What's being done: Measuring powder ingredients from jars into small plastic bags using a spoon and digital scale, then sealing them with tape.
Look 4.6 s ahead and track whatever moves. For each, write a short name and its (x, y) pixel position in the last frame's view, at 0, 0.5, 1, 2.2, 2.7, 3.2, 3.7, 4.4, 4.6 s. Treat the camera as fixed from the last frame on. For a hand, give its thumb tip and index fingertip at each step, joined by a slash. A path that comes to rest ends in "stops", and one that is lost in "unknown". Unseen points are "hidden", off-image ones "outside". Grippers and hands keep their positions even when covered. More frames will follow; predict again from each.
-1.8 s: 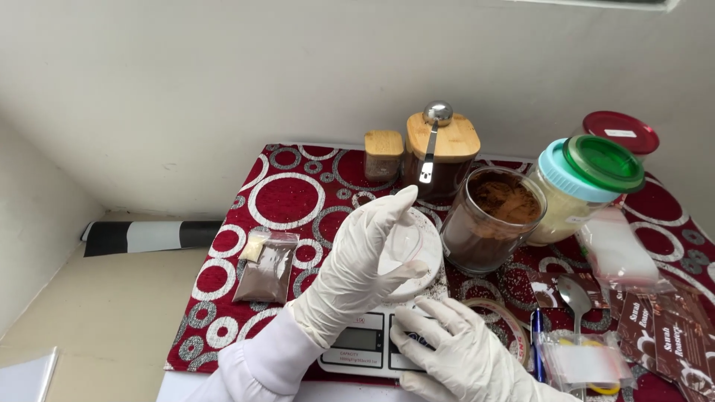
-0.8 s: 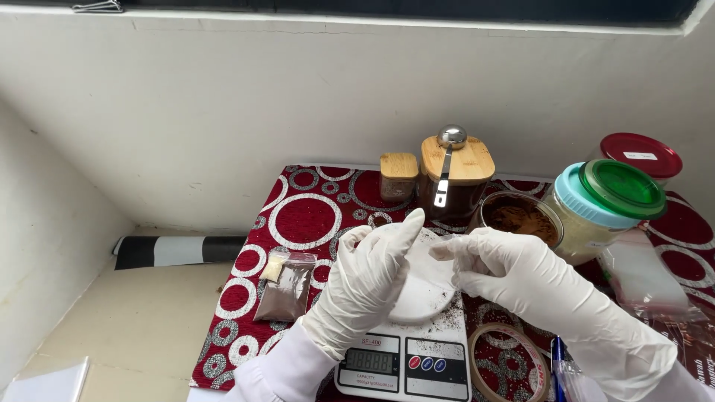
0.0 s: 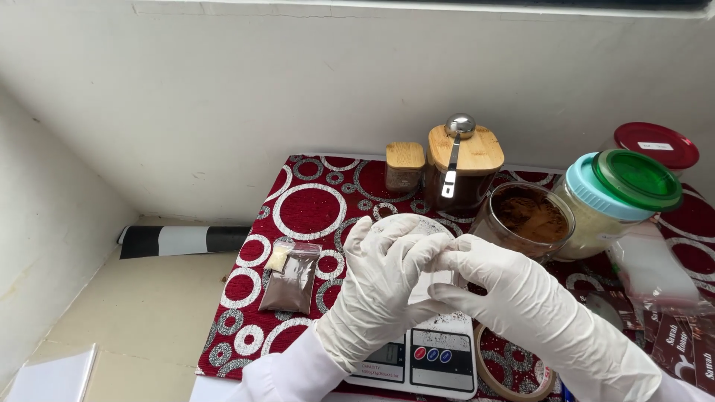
small clear zip bag: (432, 279) (433, 267) (440, 266) (474, 184) (496, 199) (504, 196) (497, 193) (496, 174) (493, 172)
long-handled metal measuring scoop: (454, 155) (454, 155) hidden (539, 175) (653, 143) (664, 133) (617, 158) (677, 145) (584, 182)
left hand: (462, 294)/(444, 234) (456, 293)/(429, 222) (454, 296)/(433, 229) (489, 217)/(469, 162) (510, 227)/(493, 180) (519, 225)/(500, 181) (528, 217)/(504, 174) (520, 200)/(494, 160) (512, 199)/(491, 154)
right hand: (437, 293)/(421, 266) (488, 168)/(468, 159) (493, 125)/(485, 136) (531, 165)/(522, 170) (699, 93)/(651, 119) (709, 85)/(662, 107) (635, 124)/(595, 136) (697, 109)/(656, 113) (589, 140)/(568, 168)

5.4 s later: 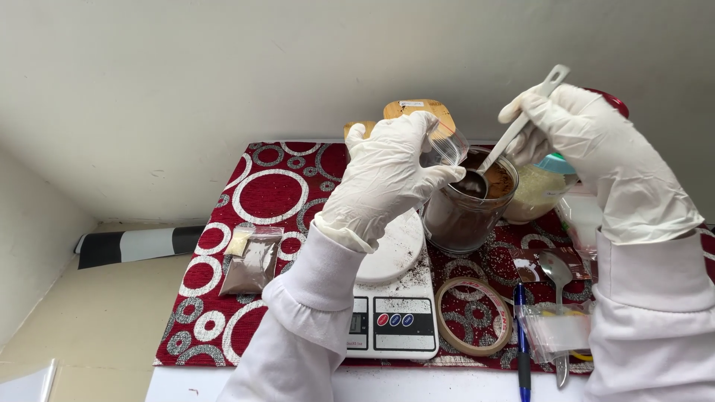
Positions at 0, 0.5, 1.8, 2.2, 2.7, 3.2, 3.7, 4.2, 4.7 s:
small clear zip bag: (445, 151) (452, 160) (443, 134) (436, 132) (435, 144) (450, 159) (454, 157) (450, 153) (447, 143)
long-handled metal measuring scoop: (512, 133) (581, 82) (563, 83) (488, 138) (496, 135) (595, 80) (566, 83) (517, 117) (527, 112)
left hand: (458, 172)/(436, 138) (467, 184)/(446, 145) (462, 150)/(440, 127) (452, 151)/(431, 111) (449, 162)/(425, 122) (467, 178)/(445, 138) (472, 176)/(448, 133) (473, 167)/(455, 128) (475, 156)/(450, 126)
right hand: (528, 94)/(503, 119) (624, 37)/(590, 56) (588, 58)/(565, 65) (491, 108)/(499, 93) (510, 97)/(492, 120) (655, 28)/(606, 56) (613, 32)/(568, 60) (524, 109)/(509, 110) (539, 102)/(521, 104)

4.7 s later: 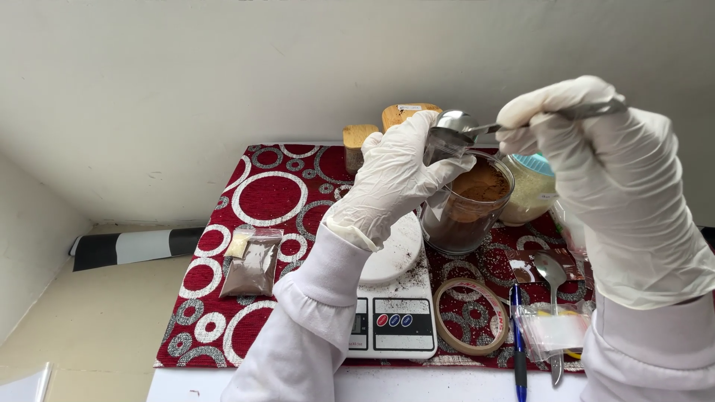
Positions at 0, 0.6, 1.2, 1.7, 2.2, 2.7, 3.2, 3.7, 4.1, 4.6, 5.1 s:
small clear zip bag: (445, 148) (439, 109) (426, 125) (426, 134) (415, 127) (427, 142) (444, 155) (442, 149) (442, 143) (438, 123) (433, 123)
long-handled metal measuring scoop: (523, 121) (520, 138) (521, 154) (506, 143) (492, 140) (509, 136) (570, 80) (530, 101) (490, 137) (589, 85) (500, 142)
left hand: (472, 162)/(448, 132) (455, 126)/(439, 82) (434, 140)/(429, 115) (450, 134)/(430, 121) (432, 135)/(424, 122) (447, 156)/(434, 130) (461, 175)/(447, 133) (465, 162)/(454, 135) (463, 152)/(450, 131) (458, 138)/(433, 96) (453, 135)/(428, 95)
right hand: (535, 111)/(518, 113) (531, 119)/(516, 133) (528, 119)/(515, 156) (514, 100)/(496, 137) (505, 95)/(485, 128) (529, 90)/(508, 118) (640, 31)/(590, 61) (568, 61)/(532, 84) (502, 148)/(489, 135) (650, 40)/(604, 63) (488, 100)/(505, 123)

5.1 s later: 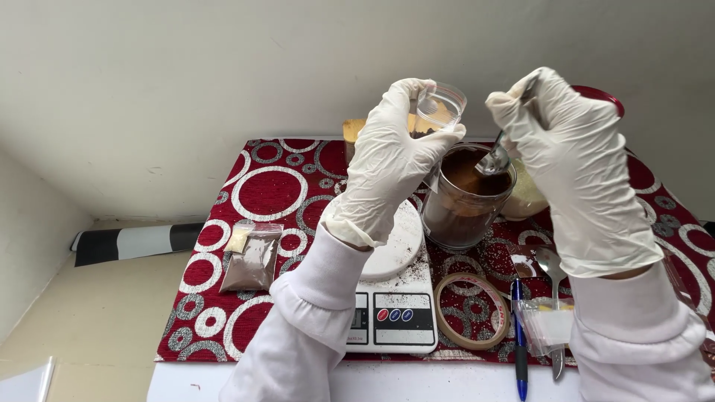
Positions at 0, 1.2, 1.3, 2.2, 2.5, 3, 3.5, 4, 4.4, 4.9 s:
small clear zip bag: (437, 115) (434, 130) (436, 131) (448, 143) (445, 143) (444, 137) (431, 122) (431, 126) (433, 128) (442, 141)
long-handled metal measuring scoop: (505, 134) (525, 123) (536, 117) (559, 83) (510, 115) (524, 111) (493, 143) (475, 150) (494, 139) (590, 76)
left hand: (457, 128)/(431, 86) (452, 146)/(432, 108) (452, 150)/(435, 111) (467, 162)/(451, 133) (467, 154)/(452, 119) (464, 147)/(452, 117) (448, 137)/(425, 102) (451, 144)/(427, 107) (451, 147)/(432, 111) (457, 161)/(440, 124)
right hand: (493, 92)/(511, 115) (566, 65)/(528, 103) (580, 54)/(543, 95) (618, 33)/(571, 62) (537, 99)/(508, 107) (556, 104)/(545, 105) (496, 113)/(486, 128) (481, 119)/(468, 142) (516, 92)/(492, 122) (671, 21)/(604, 55)

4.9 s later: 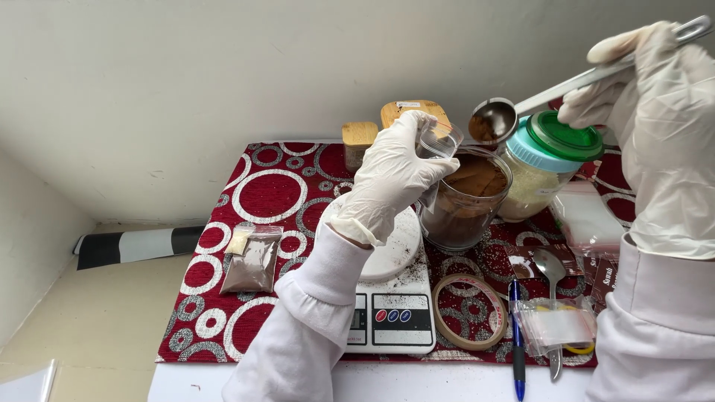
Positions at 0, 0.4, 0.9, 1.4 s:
long-handled metal measuring scoop: (581, 80) (550, 78) (498, 128) (531, 101)
right hand: (657, 27)/(594, 60) (629, 28)/(565, 58) (530, 120)/(514, 112) (569, 83)/(539, 93)

